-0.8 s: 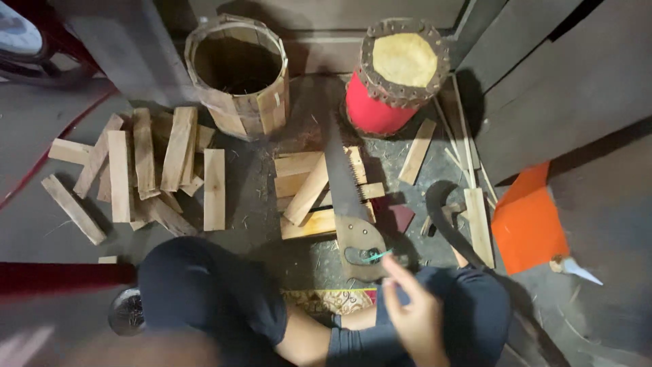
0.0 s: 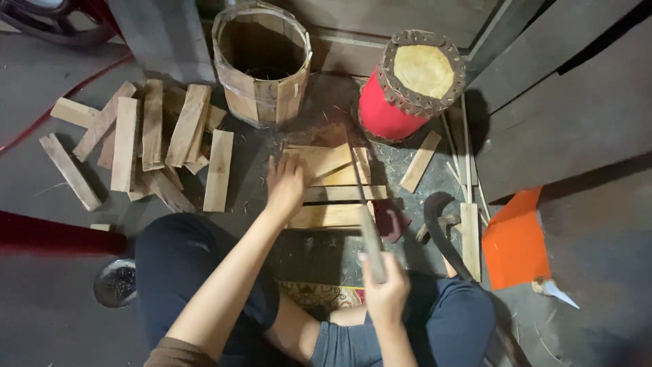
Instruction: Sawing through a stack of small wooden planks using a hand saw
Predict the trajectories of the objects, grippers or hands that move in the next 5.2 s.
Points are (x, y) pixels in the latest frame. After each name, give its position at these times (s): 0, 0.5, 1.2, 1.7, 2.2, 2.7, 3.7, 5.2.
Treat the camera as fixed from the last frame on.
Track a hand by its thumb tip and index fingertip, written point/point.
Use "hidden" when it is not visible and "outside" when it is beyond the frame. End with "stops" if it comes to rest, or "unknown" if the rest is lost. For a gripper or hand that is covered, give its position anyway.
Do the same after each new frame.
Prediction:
hand saw with wooden handle: (364, 204) (360, 204) (351, 200) (350, 196) (347, 196) (343, 194) (344, 190) (345, 189)
left hand: (311, 175)/(301, 161) (330, 173)/(315, 150) (326, 164)/(316, 142) stops
right hand: (362, 259)/(372, 261) (380, 277)/(378, 291) (368, 273)/(365, 284) (365, 267)/(363, 275) (359, 267)/(358, 278) (352, 260)/(350, 270) stops

